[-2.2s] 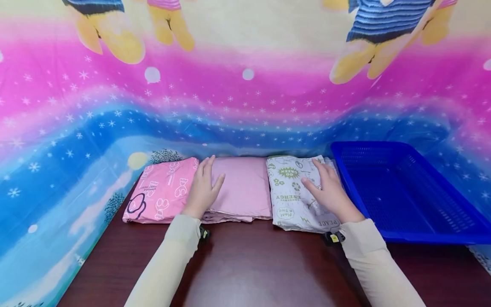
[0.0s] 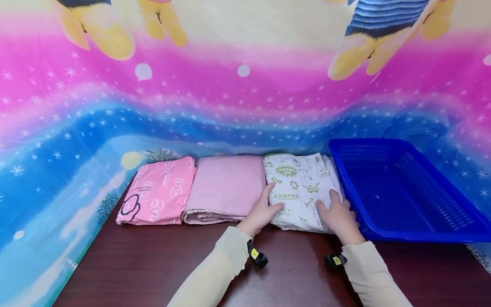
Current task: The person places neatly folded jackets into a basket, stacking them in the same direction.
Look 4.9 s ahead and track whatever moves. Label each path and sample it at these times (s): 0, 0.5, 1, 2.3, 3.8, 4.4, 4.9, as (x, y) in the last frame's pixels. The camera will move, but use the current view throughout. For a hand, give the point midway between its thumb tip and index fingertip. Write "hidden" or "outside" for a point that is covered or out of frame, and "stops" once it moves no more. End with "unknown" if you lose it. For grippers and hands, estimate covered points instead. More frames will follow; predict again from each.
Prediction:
folded white jacket with green print: (302, 191) (299, 192) (296, 193) (295, 198) (296, 187) (299, 184) (313, 181)
left hand: (281, 193) (278, 193) (271, 194) (273, 198) (271, 191) (272, 188) (285, 186)
right hand: (328, 196) (328, 199) (324, 199) (317, 195) (319, 185) (323, 182) (340, 178)

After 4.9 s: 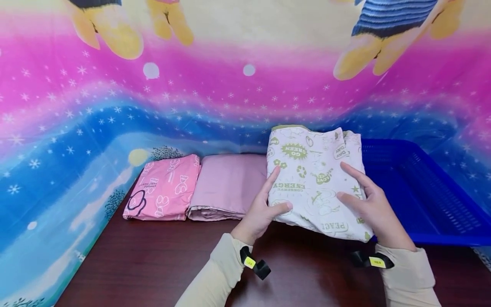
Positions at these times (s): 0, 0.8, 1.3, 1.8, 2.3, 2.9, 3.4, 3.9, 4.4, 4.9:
folded white jacket with green print: (317, 180) (355, 171) (376, 168) (396, 172) (404, 179) (404, 185) (401, 195) stops
left hand: (289, 185) (324, 175) (347, 178) (368, 184) (379, 192) (383, 196) (388, 217) (363, 209) (329, 197) (288, 184)
right hand: (344, 178) (387, 167) (411, 163) (431, 166) (438, 175) (438, 177) (430, 182) (408, 175) (382, 172) (350, 176)

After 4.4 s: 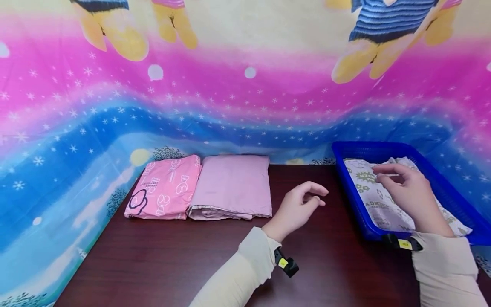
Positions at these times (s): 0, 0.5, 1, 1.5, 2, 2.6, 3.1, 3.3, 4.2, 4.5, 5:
left hand: (326, 196) (287, 183) (248, 177) (220, 173) (207, 180) (206, 187) (211, 188) (217, 190) stops
right hand: (379, 172) (347, 175) (317, 183) (297, 189) (284, 192) (274, 192) (271, 189) (268, 190) (262, 194) stops

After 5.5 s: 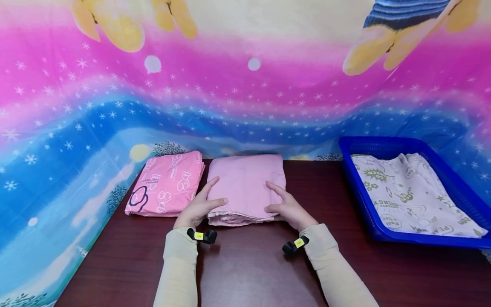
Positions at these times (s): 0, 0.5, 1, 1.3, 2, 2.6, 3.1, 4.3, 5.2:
folded plain light pink jacket: (246, 188) (247, 188) (248, 188) (247, 190) (245, 190) (246, 189) (249, 184) (270, 170) (293, 168)
left hand: (225, 189) (226, 188) (228, 188) (226, 191) (225, 193) (227, 191) (229, 185) (246, 176) (270, 175)
right hand: (268, 197) (271, 194) (272, 193) (269, 193) (266, 195) (269, 194) (273, 188) (299, 174) (328, 170)

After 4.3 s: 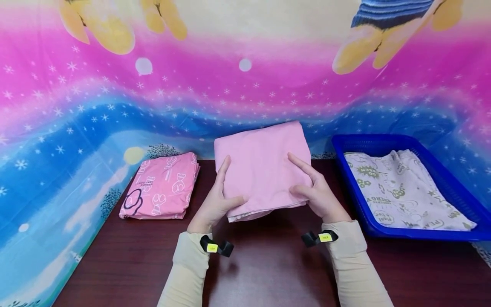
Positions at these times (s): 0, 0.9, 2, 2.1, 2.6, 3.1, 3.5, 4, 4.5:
folded plain light pink jacket: (264, 170) (285, 167) (354, 158) (359, 158) (382, 159) (399, 168) (405, 175) (411, 181) (412, 184)
left hand: (240, 176) (263, 175) (330, 164) (334, 164) (359, 165) (373, 174) (380, 180) (384, 182) (388, 188)
right hand: (292, 173) (320, 168) (393, 161) (398, 161) (425, 163) (445, 172) (452, 179) (457, 183) (457, 185)

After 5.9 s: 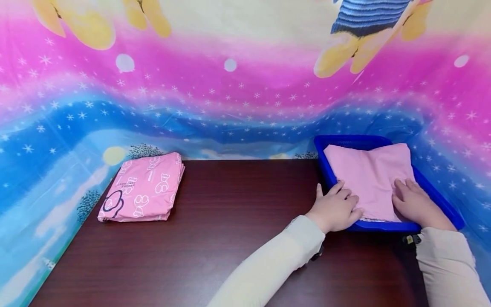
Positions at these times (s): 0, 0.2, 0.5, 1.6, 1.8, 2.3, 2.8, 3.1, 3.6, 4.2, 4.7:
left hand: (366, 206) (365, 208) (357, 211) (282, 190) (263, 185) (223, 177) (182, 168) (158, 169) (141, 176) (127, 185) (118, 192)
right hand: (399, 186) (400, 186) (405, 184) (362, 172) (338, 174) (289, 180) (259, 185) (245, 187) (221, 192) (199, 196) (183, 196)

